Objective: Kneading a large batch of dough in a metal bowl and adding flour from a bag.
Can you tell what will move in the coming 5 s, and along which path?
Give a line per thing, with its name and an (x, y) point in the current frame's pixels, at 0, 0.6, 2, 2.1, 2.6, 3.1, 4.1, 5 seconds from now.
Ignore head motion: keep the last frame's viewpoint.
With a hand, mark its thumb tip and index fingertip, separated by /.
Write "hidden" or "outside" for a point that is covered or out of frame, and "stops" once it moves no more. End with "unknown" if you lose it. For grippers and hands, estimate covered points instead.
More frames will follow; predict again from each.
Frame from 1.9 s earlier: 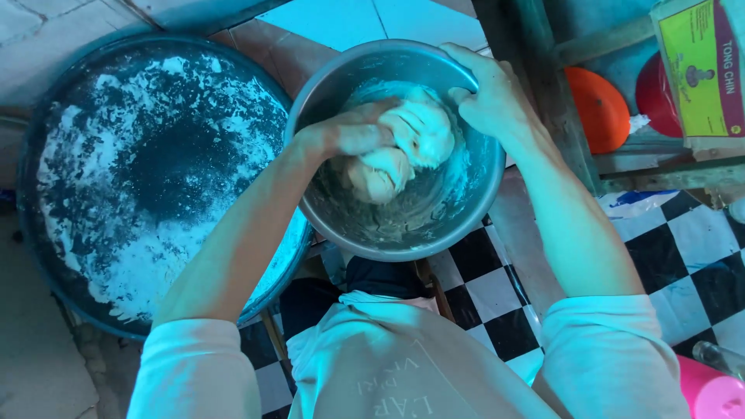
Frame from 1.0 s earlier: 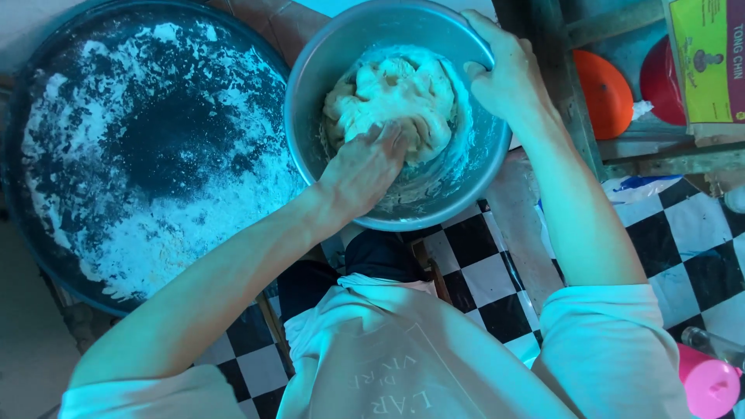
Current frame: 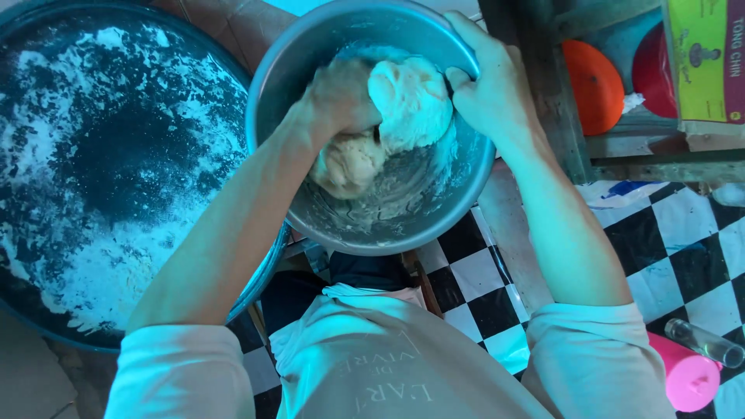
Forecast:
lump of dough: (388, 122) (390, 141) (376, 134) (371, 138) (367, 120) (367, 86) (362, 157) (382, 155)
metal mixing bowl: (371, 126) (372, 128) (372, 124) (373, 123) (372, 126) (367, 117) (370, 138) (369, 143)
left hand: (405, 98)/(384, 92) (392, 191)/(386, 120) (378, 141)/(365, 68) (371, 151)/(369, 73) (378, 186)/(417, 143) (389, 122)/(408, 66) (358, 174)/(402, 116) (389, 166)/(417, 151)
right hand: (450, 66)/(444, 9) (450, 72)/(442, 17) (448, 68)/(446, 6) (445, 70)/(447, 9) (441, 70)/(434, 14) (447, 64)/(447, 18) (439, 70)/(428, 14) (431, 61)/(414, 16)

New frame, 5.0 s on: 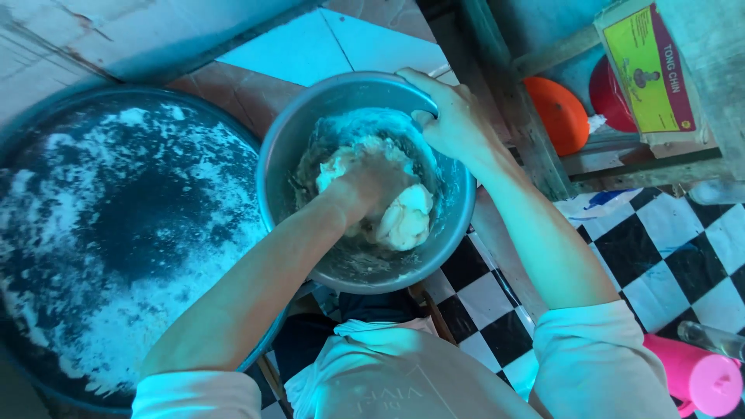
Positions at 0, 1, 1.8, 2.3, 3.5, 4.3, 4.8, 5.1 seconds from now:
lump of dough: (378, 192) (359, 183) (377, 139) (370, 169) (364, 168) (372, 139) (364, 137) (361, 152)
metal mixing bowl: (367, 182) (361, 161) (361, 157) (365, 160) (362, 154) (359, 149) (357, 146) (360, 142)
left hand: (386, 201)/(410, 186) (366, 209)/(383, 172) (363, 154)/(362, 113) (375, 214)/(376, 147) (355, 209)/(400, 149) (344, 122)/(346, 107) (390, 125)/(394, 112) (393, 168)/(414, 146)
right hand: (412, 108)/(393, 75) (427, 115)/(422, 67) (424, 104)/(427, 69) (418, 98)/(418, 71) (417, 99)/(410, 51) (419, 90)/(407, 45) (420, 96)/(406, 57) (431, 102)/(435, 53)

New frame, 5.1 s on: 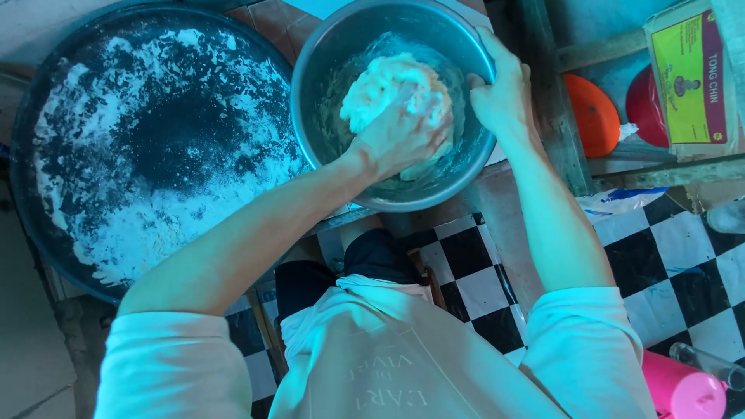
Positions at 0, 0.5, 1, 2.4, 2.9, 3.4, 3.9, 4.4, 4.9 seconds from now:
lump of dough: (396, 111) (401, 128) (402, 134) (405, 78) (391, 97) (409, 110) (414, 89) (406, 99) (412, 85)
metal mixing bowl: (396, 104) (393, 107) (396, 112) (415, 94) (414, 91) (413, 81) (410, 88) (405, 98) (407, 81)
left hand: (422, 133)/(447, 114) (393, 112)/(409, 87) (388, 142)/(411, 99) (408, 65)/(407, 44) (393, 111)/(383, 52) (390, 155)/(400, 129) (399, 118)/(428, 72) (414, 182)/(434, 128) (400, 131)/(445, 98)
right hand: (473, 76)/(487, 28) (457, 53)/(457, 11) (461, 59)/(463, 15) (491, 53)/(502, 6) (490, 55)/(504, 5) (481, 37)/outside (484, 44)/(489, 5) (472, 53)/(478, 3) (473, 41)/outside

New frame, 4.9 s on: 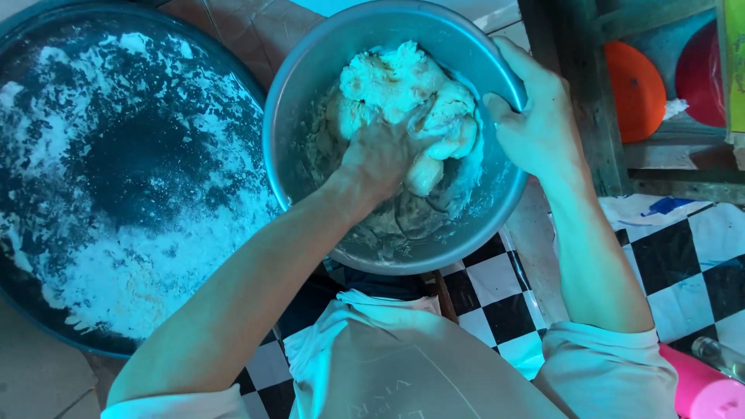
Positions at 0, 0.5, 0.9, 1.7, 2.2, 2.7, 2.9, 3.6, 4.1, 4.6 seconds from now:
lump of dough: (407, 113) (406, 106) (394, 135) (405, 163) (398, 139) (390, 157) (396, 152) (410, 111) (414, 133) (413, 120)
metal mixing bowl: (397, 136) (394, 135) (392, 152) (390, 155) (389, 135) (388, 136) (392, 135) (394, 126) (392, 136) (392, 128)
left hand: (392, 168)/(447, 131) (391, 138)/(442, 97) (400, 185)/(423, 138) (395, 148)/(417, 133) (392, 163)/(427, 110) (371, 165)/(401, 142) (382, 185)/(427, 117) (399, 109)/(416, 72) (374, 162)/(400, 90) (372, 116)/(387, 69)
right hand: (483, 91)/(485, 34) (492, 95)/(511, 34) (481, 105)/(492, 43) (482, 106)/(490, 43) (491, 99)/(508, 36) (486, 94)/(502, 29) (487, 94)/(499, 33) (494, 82)/(502, 65) (485, 93)/(500, 40) (488, 90)/(495, 40)

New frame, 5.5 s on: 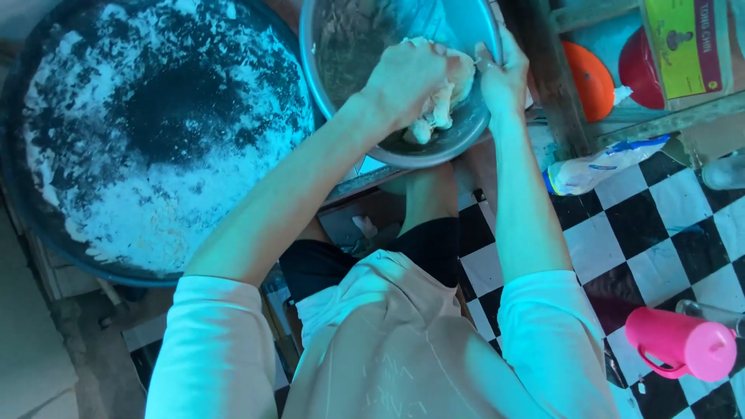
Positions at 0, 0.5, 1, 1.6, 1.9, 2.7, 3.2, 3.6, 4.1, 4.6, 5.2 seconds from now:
lump of dough: (433, 88) (419, 88) (396, 67) (402, 94) (405, 99) (411, 91) (424, 36) (391, 74) (399, 90) (397, 84) (399, 79)
metal mixing bowl: (400, 68) (387, 60) (392, 55) (408, 71) (405, 73) (402, 67) (412, 54) (406, 61) stops
left hand: (422, 94)/(443, 60) (417, 95)/(458, 53) (390, 58)/(409, 25) (387, 126)/(418, 84) (394, 116)/(431, 39) (418, 64)/(430, 63) (442, 44)/(436, 12) (388, 80)/(416, 60) (420, 104)/(438, 64) (409, 102)/(430, 73) (416, 122)/(399, 34)
right hand: (480, 44)/(488, 21) (487, 26)/(483, 10) (480, 5)/outside (479, 4)/outside (475, 6)/outside (470, 2)/outside (489, 1)/outside (474, 2)/outside outside (479, 9)/outside (480, 4)/outside

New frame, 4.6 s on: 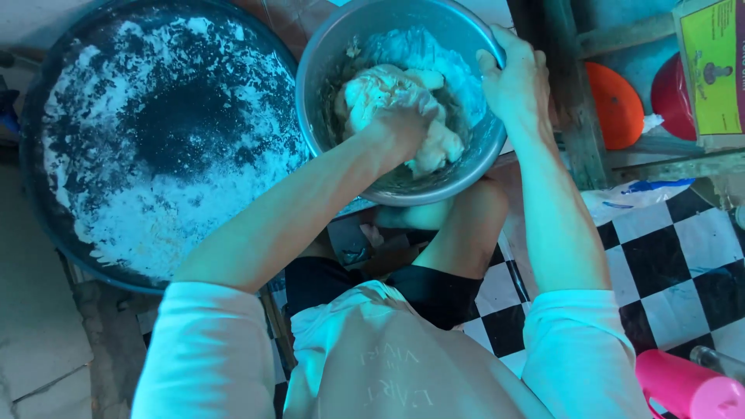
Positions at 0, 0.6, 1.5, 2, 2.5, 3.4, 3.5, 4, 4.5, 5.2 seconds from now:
lump of dough: (402, 116) (399, 118) (411, 122) (414, 124) (418, 115) (400, 97) (400, 86) (395, 111) (406, 102) (396, 102)
metal mixing bowl: (402, 99) (402, 104) (391, 98) (392, 95) (395, 105) (385, 95) (385, 87) (385, 90) (383, 92) (365, 78)
left hand: (413, 135)/(437, 107) (414, 162)/(401, 72) (398, 134)/(429, 86) (390, 127)/(436, 83) (421, 145)/(440, 64) (390, 96)/(412, 55) (386, 89)/(415, 48) (400, 157)/(431, 105) (387, 120)/(414, 67) (380, 114)/(393, 61)
right hand: (484, 54)/(489, 27) (483, 51)/(488, 22) (487, 65)/(485, 31) (479, 55)/(483, 29) (474, 47)/(472, 21) (477, 52)/(484, 17) (476, 48)/(487, 13) (471, 51)/(480, 16) (472, 42)/(476, 12) (678, 214)/(678, 206)

